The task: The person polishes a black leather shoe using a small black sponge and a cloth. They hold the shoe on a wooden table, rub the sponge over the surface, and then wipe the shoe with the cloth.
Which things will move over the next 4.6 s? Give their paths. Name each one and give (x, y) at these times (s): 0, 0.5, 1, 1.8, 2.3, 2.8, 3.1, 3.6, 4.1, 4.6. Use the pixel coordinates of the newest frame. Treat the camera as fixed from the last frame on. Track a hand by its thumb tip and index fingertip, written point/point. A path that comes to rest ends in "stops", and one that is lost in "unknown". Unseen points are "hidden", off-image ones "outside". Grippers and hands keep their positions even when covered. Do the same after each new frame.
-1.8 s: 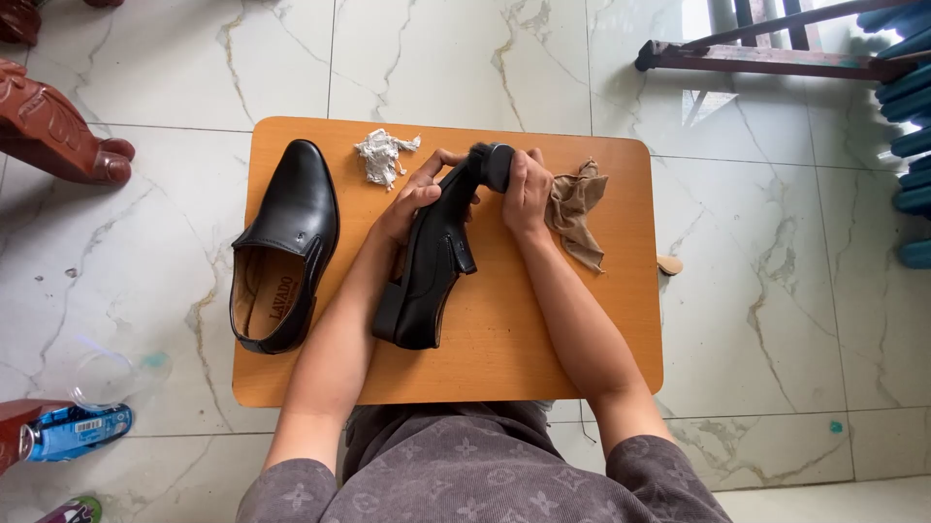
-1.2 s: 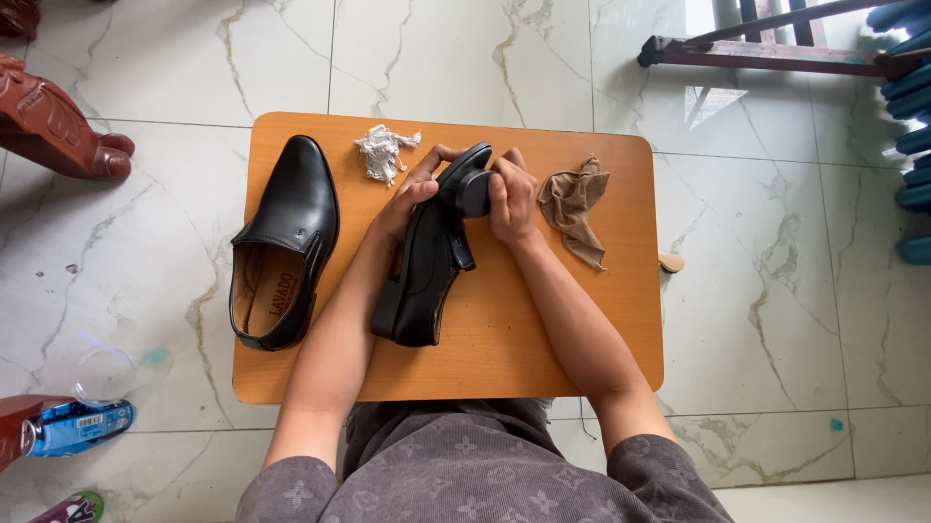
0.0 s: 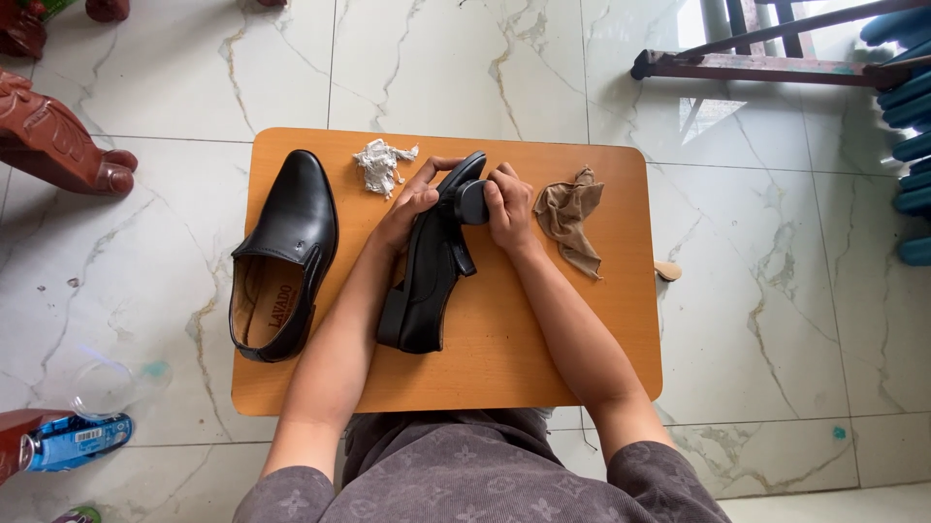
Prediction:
black leather loafer: (429, 260) (431, 263) (432, 259) (437, 257) (440, 255) (439, 257) (440, 255) (440, 254) (438, 255) (441, 244)
small black polishing sponge brush: (470, 202) (466, 225) (461, 220) (475, 187) (472, 214) (470, 208) (470, 204) (471, 201) (470, 212) (469, 213)
left hand: (432, 188)/(456, 163) (435, 190)/(458, 163) (431, 184)/(453, 157) (433, 191)/(454, 161) (431, 184)/(452, 156) (433, 188)/(449, 159) (432, 187)/(448, 159) (433, 186)/(450, 158) (430, 187)/(447, 157) (424, 180)/(438, 148)
right hand: (490, 182)/(491, 204) (478, 206)/(484, 215) (476, 199)/(480, 213) (495, 170)/(484, 183) (476, 215)/(488, 207) (477, 199)/(487, 203) (479, 191)/(486, 200) (480, 189)/(485, 197) (475, 214)/(486, 206) (464, 230)/(484, 204)

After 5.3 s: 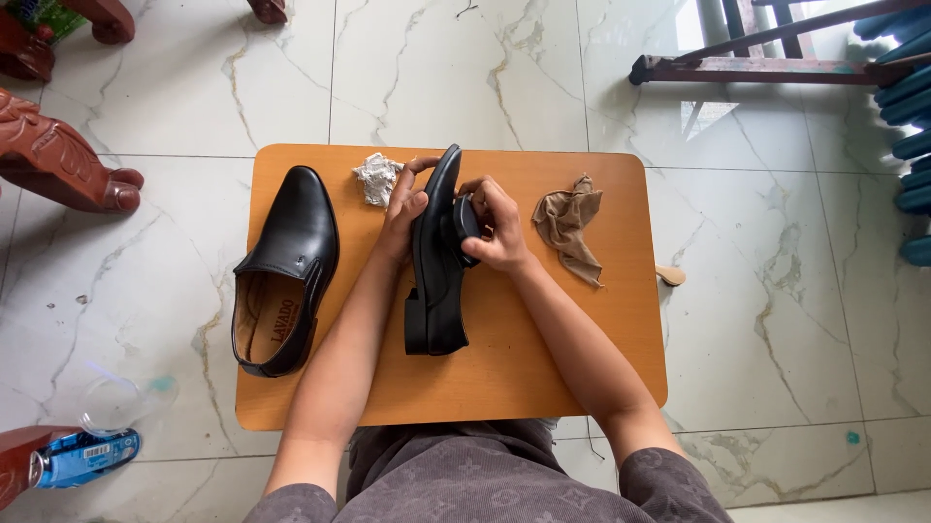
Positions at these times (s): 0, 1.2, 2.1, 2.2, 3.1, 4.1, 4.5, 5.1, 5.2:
black leather loafer: (436, 257) (438, 256) (436, 255) (436, 254) (426, 264) (431, 262) (432, 265) (426, 273) (428, 285)
small black polishing sponge brush: (464, 222) (464, 203) (464, 207) (464, 204) (434, 254) (440, 237) (437, 264) (430, 269) (440, 240)
left hand: (420, 191)/(435, 162) (421, 192)/(435, 163) (418, 189)/(432, 163) (418, 190)/(432, 163) (420, 194)/(435, 167) (426, 194)/(443, 165) (421, 197)/(438, 169) (415, 208)/(448, 165) (423, 212)/(453, 179)
right hand: (462, 249)/(481, 217) (466, 205)/(481, 193) (468, 205)/(483, 204) (471, 202)/(484, 204) (405, 286)/(446, 249) (411, 265)/(453, 234) (406, 305)/(438, 255) (398, 310)/(432, 251) (401, 279)/(449, 229)

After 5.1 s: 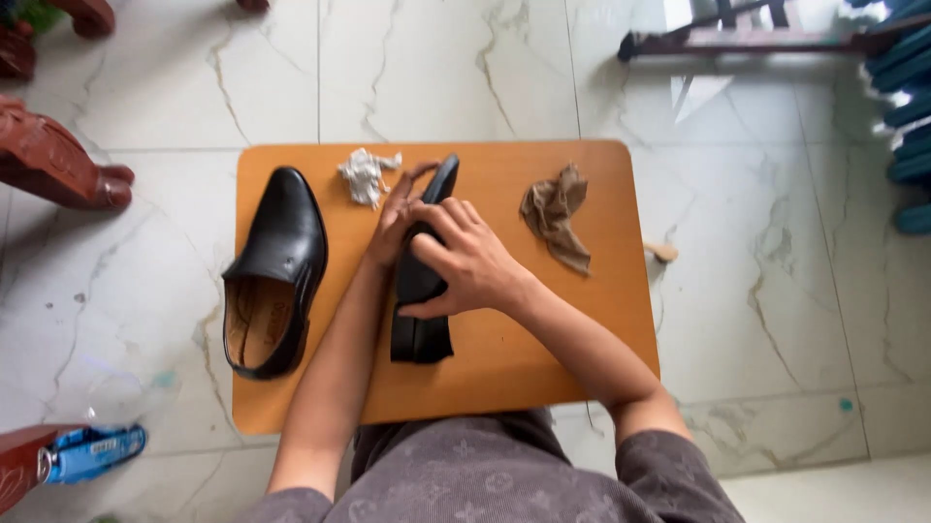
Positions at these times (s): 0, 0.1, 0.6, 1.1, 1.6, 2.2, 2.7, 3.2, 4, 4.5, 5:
small black polishing sponge brush: (420, 267) (429, 238) (414, 260) (422, 247) (439, 202) (441, 207) (452, 193) (468, 178) (465, 186) (438, 224) (446, 213)
left hand: (404, 206)/(437, 162) (412, 210)/(442, 176) (409, 192)/(440, 172) (418, 194)/(447, 198) (417, 195)/(440, 204) (415, 196)/(431, 210) (406, 185)/(439, 202) (412, 197)/(437, 206) (401, 203)/(417, 200) stops
right hand: (390, 309)/(422, 250) (392, 278)/(437, 227) (391, 312)/(385, 233) (397, 297)/(393, 218) (410, 237)/(428, 169) (410, 245)/(430, 174) (426, 214)/(452, 154) (460, 191)/(481, 188) (453, 204)/(477, 193) (420, 264)/(451, 225) (427, 253)/(462, 216)

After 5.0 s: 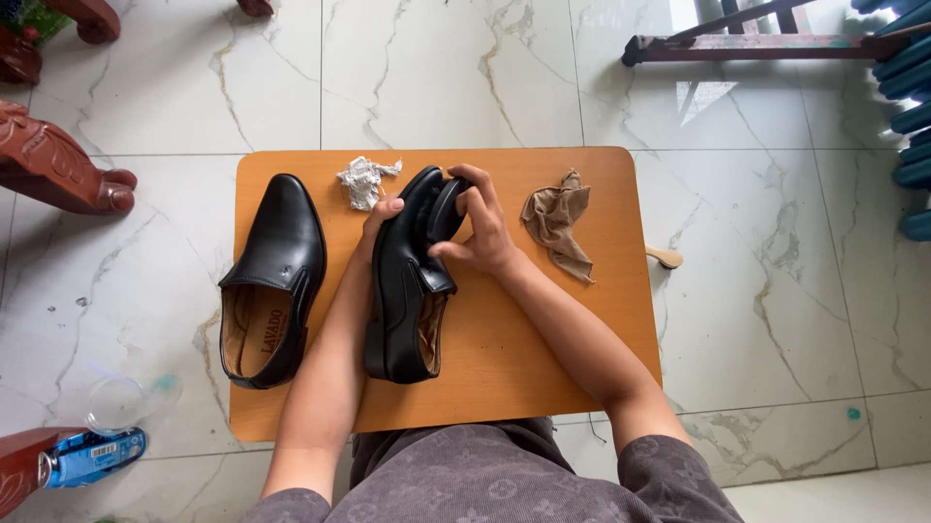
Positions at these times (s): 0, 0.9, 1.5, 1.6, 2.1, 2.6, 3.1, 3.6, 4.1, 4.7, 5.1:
small black polishing sponge brush: (445, 212) (459, 184) (457, 180) (458, 182) (456, 193) (453, 201) (453, 209) (454, 204) (452, 212) stops
left hand: (399, 201)/(412, 202) (415, 203)/(438, 203) (413, 208)/(441, 203) (412, 208)/(438, 209) (412, 206)/(435, 205) (412, 197)/(433, 196) (416, 199)/(430, 191) (409, 198)/(423, 198) stops
right hand: (426, 252)/(461, 215) (450, 209)/(472, 175) (450, 204)/(468, 163) (457, 201)/(470, 168) (448, 214)/(470, 195) (453, 226)/(470, 211) (432, 233)/(468, 216) (438, 223)/(472, 212) (439, 235)/(466, 219) (440, 242)/(468, 221) (435, 244)/(468, 221)

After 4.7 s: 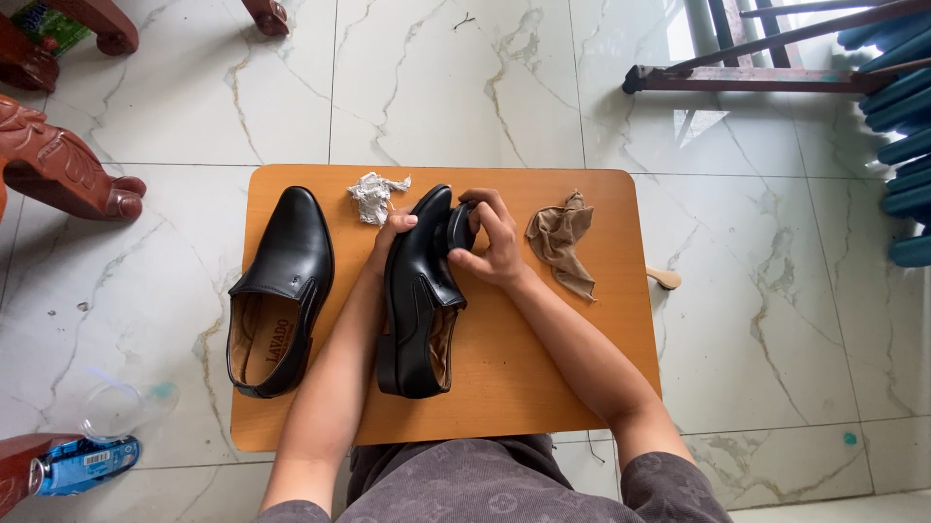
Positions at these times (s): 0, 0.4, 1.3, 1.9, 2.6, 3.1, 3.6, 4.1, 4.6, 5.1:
black leather loafer: (419, 292) (420, 292) (420, 291) (420, 292) (422, 287) (428, 288) (435, 279) (434, 270) (434, 261) (438, 262)
small black polishing sponge brush: (460, 228) (459, 228) (462, 218) (463, 218) (459, 217) (477, 204) (476, 216) (466, 226) stops
left hand: (418, 214)/(428, 215) (421, 211)/(432, 211) (420, 213)/(432, 213) (414, 221)/(440, 187) (412, 214)/(433, 191) (425, 211)/(434, 216) (436, 215)/(435, 199) (415, 203)/(416, 196) (406, 198)/(405, 193) (411, 197)/(412, 196)
right hand: (447, 253)/(475, 234) (443, 255)/(474, 234) (448, 232)/(475, 225) (453, 231)/(477, 226) (457, 232)/(477, 228) (474, 213)/(497, 217) (473, 235)/(490, 227) (471, 233)/(486, 232) (475, 226)/(463, 201) (476, 233)/(472, 191)

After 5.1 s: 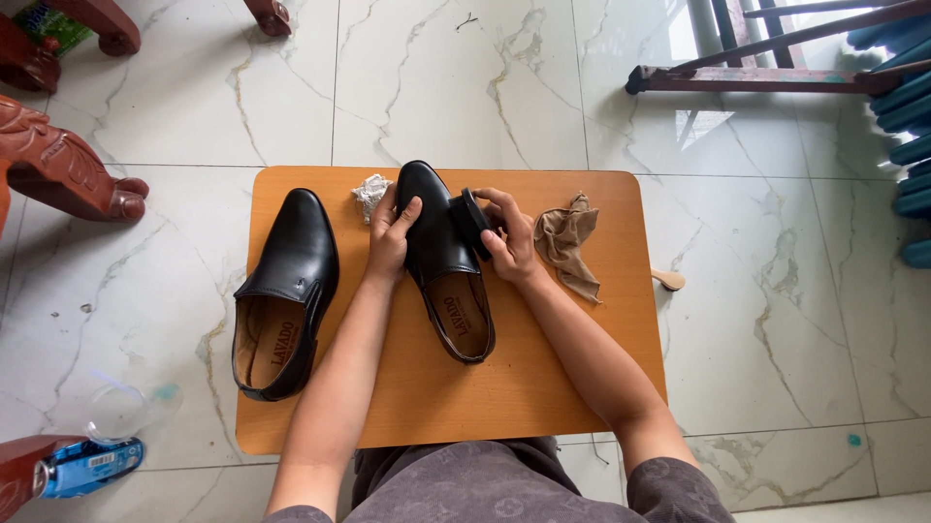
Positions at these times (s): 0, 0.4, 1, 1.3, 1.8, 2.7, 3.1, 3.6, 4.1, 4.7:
black leather loafer: (442, 260) (444, 261) (444, 261) (445, 262) (444, 262) (443, 262) (443, 262) (444, 260) (444, 277) (444, 289)
small black polishing sponge brush: (470, 222) (470, 213) (468, 209) (469, 216) (471, 206) (466, 212) (466, 212) (468, 217) (463, 204) (463, 208)
left hand: (416, 196)/(417, 194) (418, 195)/(419, 191) (419, 194)/(420, 191) (419, 196)/(420, 192) (421, 196)/(422, 190) (433, 201)/(421, 193) (438, 207)/(421, 194) (436, 204)/(422, 191) (433, 198)/(426, 207) (443, 203)/(432, 214)
right hand: (481, 231)/(477, 189) (476, 219)/(475, 185) (477, 217)/(474, 180) (475, 227)/(470, 182) (478, 213)/(474, 178) (476, 224)/(470, 180) (473, 223)/(467, 183) (477, 226)/(466, 183) (477, 209)/(469, 182) (472, 215)/(470, 187)

